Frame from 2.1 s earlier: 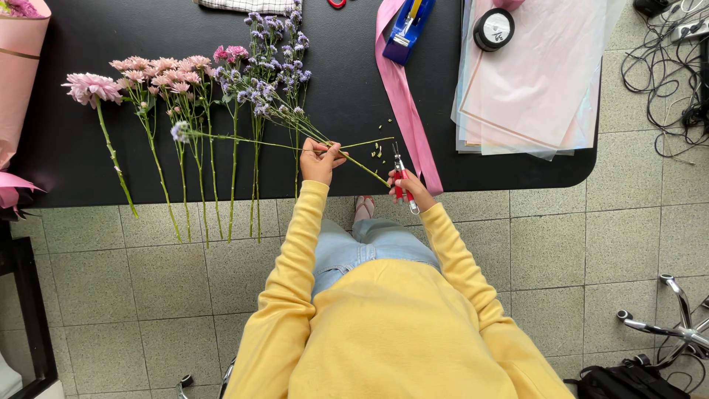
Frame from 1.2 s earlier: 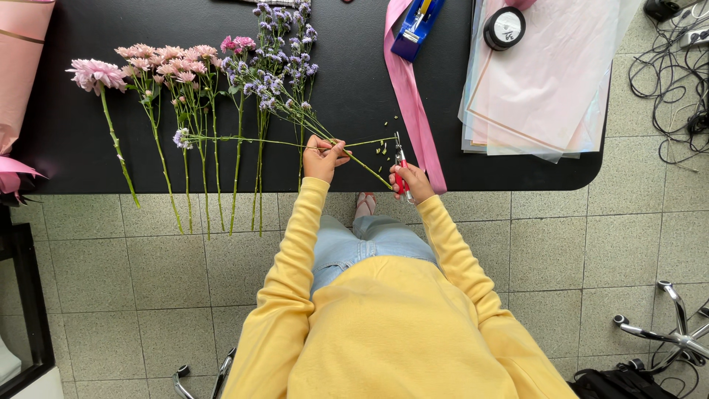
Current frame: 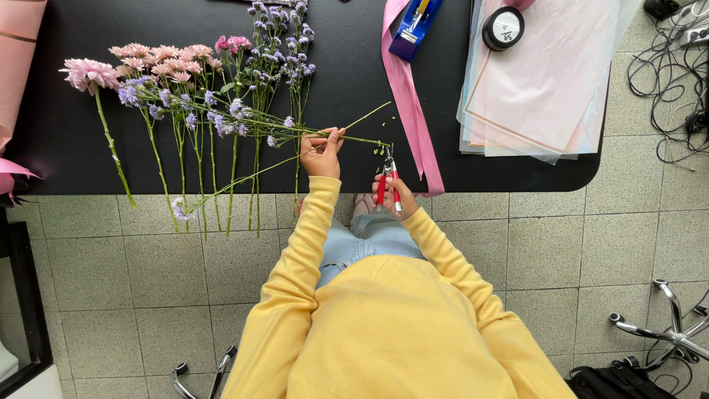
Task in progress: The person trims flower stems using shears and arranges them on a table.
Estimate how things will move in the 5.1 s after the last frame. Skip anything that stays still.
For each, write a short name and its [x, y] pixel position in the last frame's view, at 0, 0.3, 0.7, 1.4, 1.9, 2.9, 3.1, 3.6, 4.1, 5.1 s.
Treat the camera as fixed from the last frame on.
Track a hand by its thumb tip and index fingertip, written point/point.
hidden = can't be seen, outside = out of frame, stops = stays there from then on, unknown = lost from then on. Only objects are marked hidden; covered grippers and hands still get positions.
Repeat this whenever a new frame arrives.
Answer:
red-handled pruning shears: [389, 180] [389, 179] [388, 180] [382, 184] [384, 184] [360, 236] [359, 237] [373, 216] [388, 203] [410, 201]
purple aster stem with long side branch: [271, 124] [275, 125] [276, 125] [271, 116] [252, 115] [269, 125] stops
purple aster stem: [298, 96] [298, 96] [298, 96] [298, 96] [298, 96] [298, 96] [305, 119] [302, 107] [289, 88] [324, 90]
left hand: [334, 129]/[324, 137] [336, 130]/[325, 138] [339, 131]/[330, 138] [322, 136]/[313, 142] [279, 159]/[273, 153] [327, 172]/[313, 169] [326, 174]/[318, 169] [329, 159]/[331, 153] [337, 127]/[335, 122] [348, 120]/[345, 117]
right hand: [385, 177]/[374, 176] [384, 175]/[375, 174] [382, 174]/[375, 178] [372, 180]/[373, 181] [374, 175]/[376, 177] [353, 228]/[352, 224] [354, 231]/[352, 223] [367, 216]/[363, 207] [380, 206]/[377, 193] [404, 209]/[399, 198]

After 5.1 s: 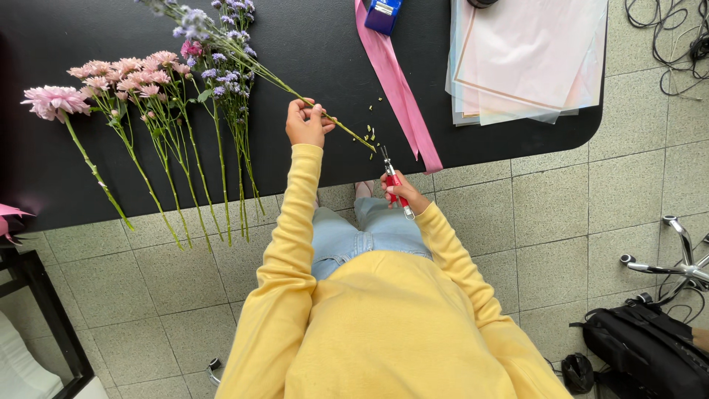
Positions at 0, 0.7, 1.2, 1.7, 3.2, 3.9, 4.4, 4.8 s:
red-handled pruning shears: [392, 180] [388, 181] [385, 180] [385, 176] [312, 209] [336, 201] [365, 171] [365, 149]
purple aster stem: [277, 81] [283, 79] [277, 82] [263, 83] [206, 207] [257, 142] [264, 105] [275, 93]
left hand: [316, 105]/[312, 102] [323, 106]/[319, 103] [319, 107]/[315, 105] [307, 111]/[306, 105] [259, 226]/[262, 232] [274, 201]/[274, 191] [293, 178]/[287, 173] [301, 172]/[293, 170]
right hand: [387, 189]/[382, 177] [383, 189]/[376, 179] [378, 185]/[377, 183] [375, 179]/[375, 167] [302, 210]/[304, 198] [327, 200]/[327, 189] [356, 171]/[354, 163] [364, 159]/[348, 144]

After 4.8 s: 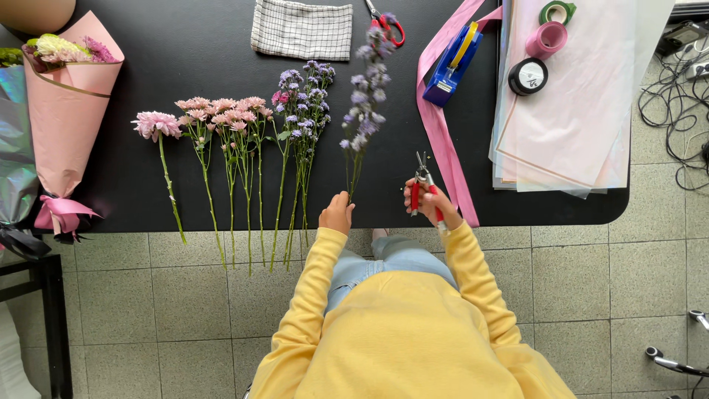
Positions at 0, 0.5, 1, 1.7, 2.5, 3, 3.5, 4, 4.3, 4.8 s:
red-handled pruning shears: [424, 186] [418, 203] [395, 182] [384, 189] [396, 183] [383, 181] [383, 180] [383, 188] stops
left hand: [354, 203]/[348, 200] [357, 204]/[351, 195] [366, 205]/[361, 198] [367, 146]/[360, 127] [354, 138]/[349, 136] [357, 140]/[351, 136] [355, 142]/[351, 138] stops
right hand: [425, 195]/[407, 181] [450, 225]/[393, 212] [397, 201]/[376, 164] [382, 211]/[365, 178] [408, 206]/[374, 184] [386, 184]/[363, 186] [384, 178]/[366, 187] [379, 180]/[368, 191] [383, 182]/[376, 192] [382, 183]/[379, 192]

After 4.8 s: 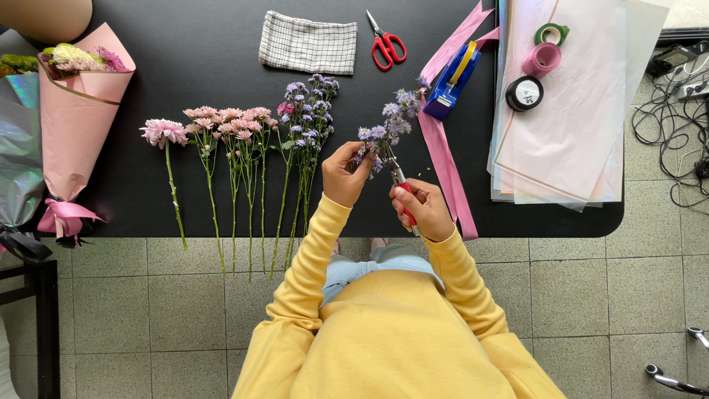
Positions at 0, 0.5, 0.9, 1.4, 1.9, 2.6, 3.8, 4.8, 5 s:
red-handled pruning shears: [402, 192] [405, 198] [398, 203] [400, 199] [404, 199] [402, 201] [394, 195] [437, 186] [439, 184]
purple aster stem: [379, 137] [371, 137] [384, 150] [381, 146] [376, 143] [384, 144] [380, 156] [431, 156] [434, 155]
left hand: [373, 152]/[368, 145] [366, 151]/[360, 146] [375, 158]/[374, 154] [370, 159]/[369, 156] [371, 157]/[367, 154] [374, 157]/[369, 151] [376, 156]/[373, 154] [426, 157]/[424, 137] [432, 158]/[431, 141]
right hand: [397, 188]/[393, 198] [406, 208]/[393, 209] [396, 200]/[383, 205] [398, 198]/[385, 204] [403, 215]/[387, 199] [399, 212]/[388, 202] [389, 215]/[411, 193] [427, 205]/[454, 204] [431, 204]/[456, 205]

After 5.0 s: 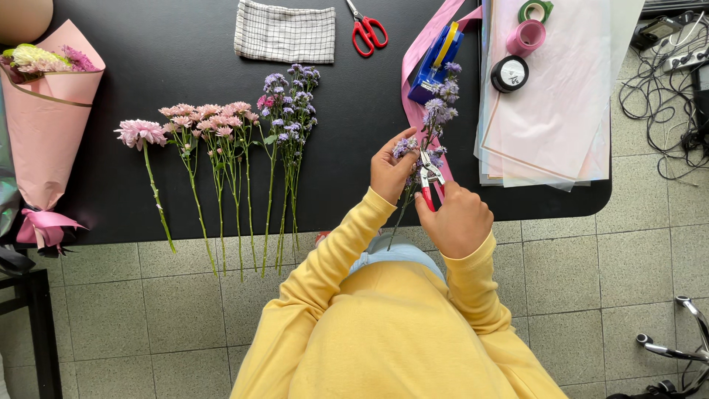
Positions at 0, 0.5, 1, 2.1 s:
left hand: [421, 152]/[419, 134] [408, 149]/[401, 127] [411, 153]/[405, 154] [413, 168]/[409, 170]
right hand: [422, 199]/[447, 198] [420, 185]/[433, 177] [423, 202]/[450, 189] [417, 203]/[444, 196]

